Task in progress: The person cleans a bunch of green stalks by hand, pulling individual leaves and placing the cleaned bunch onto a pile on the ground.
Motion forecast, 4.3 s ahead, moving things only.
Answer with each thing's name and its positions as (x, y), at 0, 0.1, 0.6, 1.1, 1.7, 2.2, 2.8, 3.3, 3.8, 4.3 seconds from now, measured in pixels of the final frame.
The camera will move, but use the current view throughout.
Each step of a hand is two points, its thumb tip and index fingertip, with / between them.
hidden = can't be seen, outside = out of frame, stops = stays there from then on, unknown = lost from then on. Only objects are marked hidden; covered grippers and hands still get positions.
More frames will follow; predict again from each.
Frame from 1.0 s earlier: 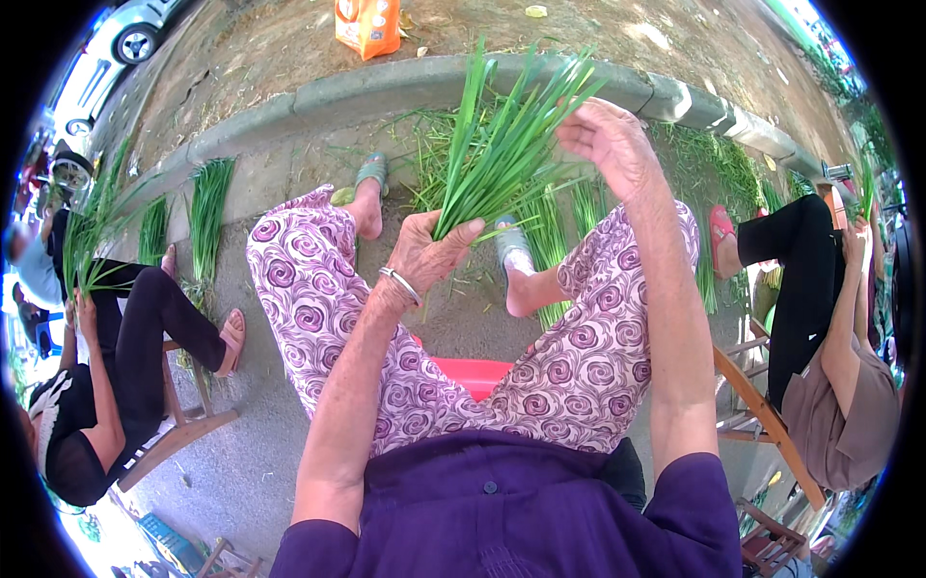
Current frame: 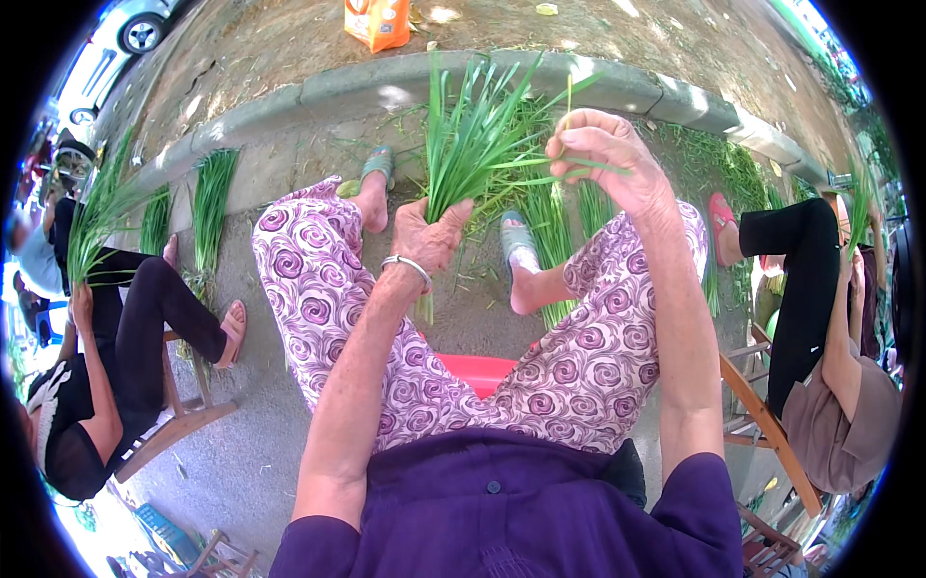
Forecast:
bunch of long green stalks: (460, 156) (451, 156) (453, 152) (439, 152) (421, 147) (427, 142) (444, 140) (470, 141) (481, 145) (485, 151)
left hand: (470, 202)/(461, 221) (464, 198)/(457, 211) (461, 198)/(456, 202) (455, 192)/(449, 198) (432, 178)/(426, 185) (437, 176)/(434, 202) (451, 181)/(448, 206) (466, 192)/(464, 208) (471, 196)/(467, 215) (476, 200)/(470, 223)
right hand: (571, 132)/(557, 136) (556, 148)/(546, 150) (529, 191)/(531, 191) (543, 190)/(546, 189) (563, 177)/(561, 174) (571, 143)/(573, 144) (622, 94)/(623, 91) (633, 99)/(633, 93) (598, 102)/(588, 99) (572, 124)/(566, 129)

